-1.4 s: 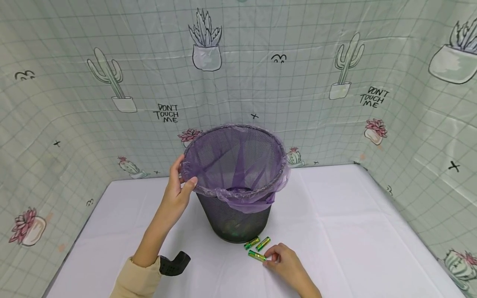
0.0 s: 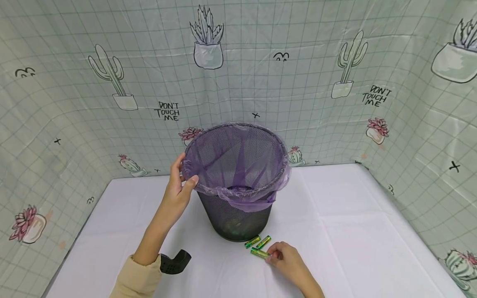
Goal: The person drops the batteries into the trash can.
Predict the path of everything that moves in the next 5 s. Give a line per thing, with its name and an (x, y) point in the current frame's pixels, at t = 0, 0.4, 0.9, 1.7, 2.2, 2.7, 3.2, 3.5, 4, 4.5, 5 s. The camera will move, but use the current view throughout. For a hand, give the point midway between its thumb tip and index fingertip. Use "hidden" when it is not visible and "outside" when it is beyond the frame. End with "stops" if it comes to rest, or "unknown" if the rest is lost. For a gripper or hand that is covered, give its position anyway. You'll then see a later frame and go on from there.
green and yellow battery: (260, 254) (265, 245) (275, 228) (279, 198) (268, 182) (264, 176) (263, 181) hidden hidden hidden hidden
right hand: (269, 256) (275, 246) (283, 231) (290, 202) (280, 187) (276, 182) (272, 180) (273, 181) (278, 182) (280, 199) (276, 216)

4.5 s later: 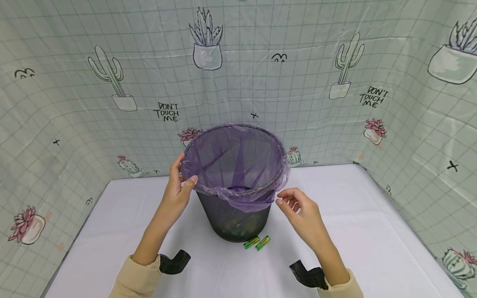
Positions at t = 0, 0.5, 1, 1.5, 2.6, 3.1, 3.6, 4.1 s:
right hand: (279, 199) (275, 216) (270, 227) (268, 234) (268, 240) (270, 244) (270, 243) (271, 237)

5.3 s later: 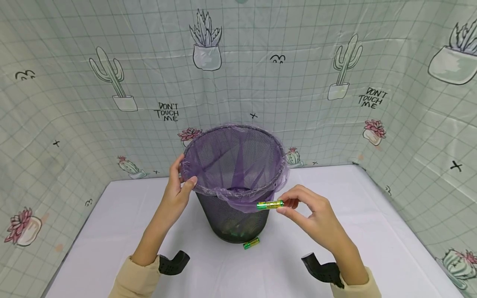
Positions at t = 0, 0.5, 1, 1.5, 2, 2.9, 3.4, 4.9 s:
green and yellow battery: (271, 204) (267, 190) (260, 182) (249, 176) (244, 185) hidden hidden hidden
right hand: (280, 207) (278, 191) (268, 183) (252, 177) (245, 177) (269, 184) (266, 219) (260, 247)

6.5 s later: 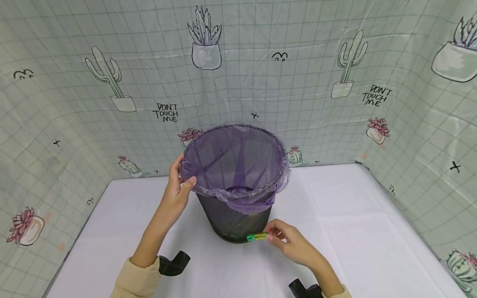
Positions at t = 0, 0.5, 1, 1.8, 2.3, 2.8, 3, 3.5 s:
green and yellow battery: (258, 237) (274, 201) (261, 162) (266, 164) hidden hidden hidden hidden
right hand: (266, 233) (285, 201) (274, 166) stops

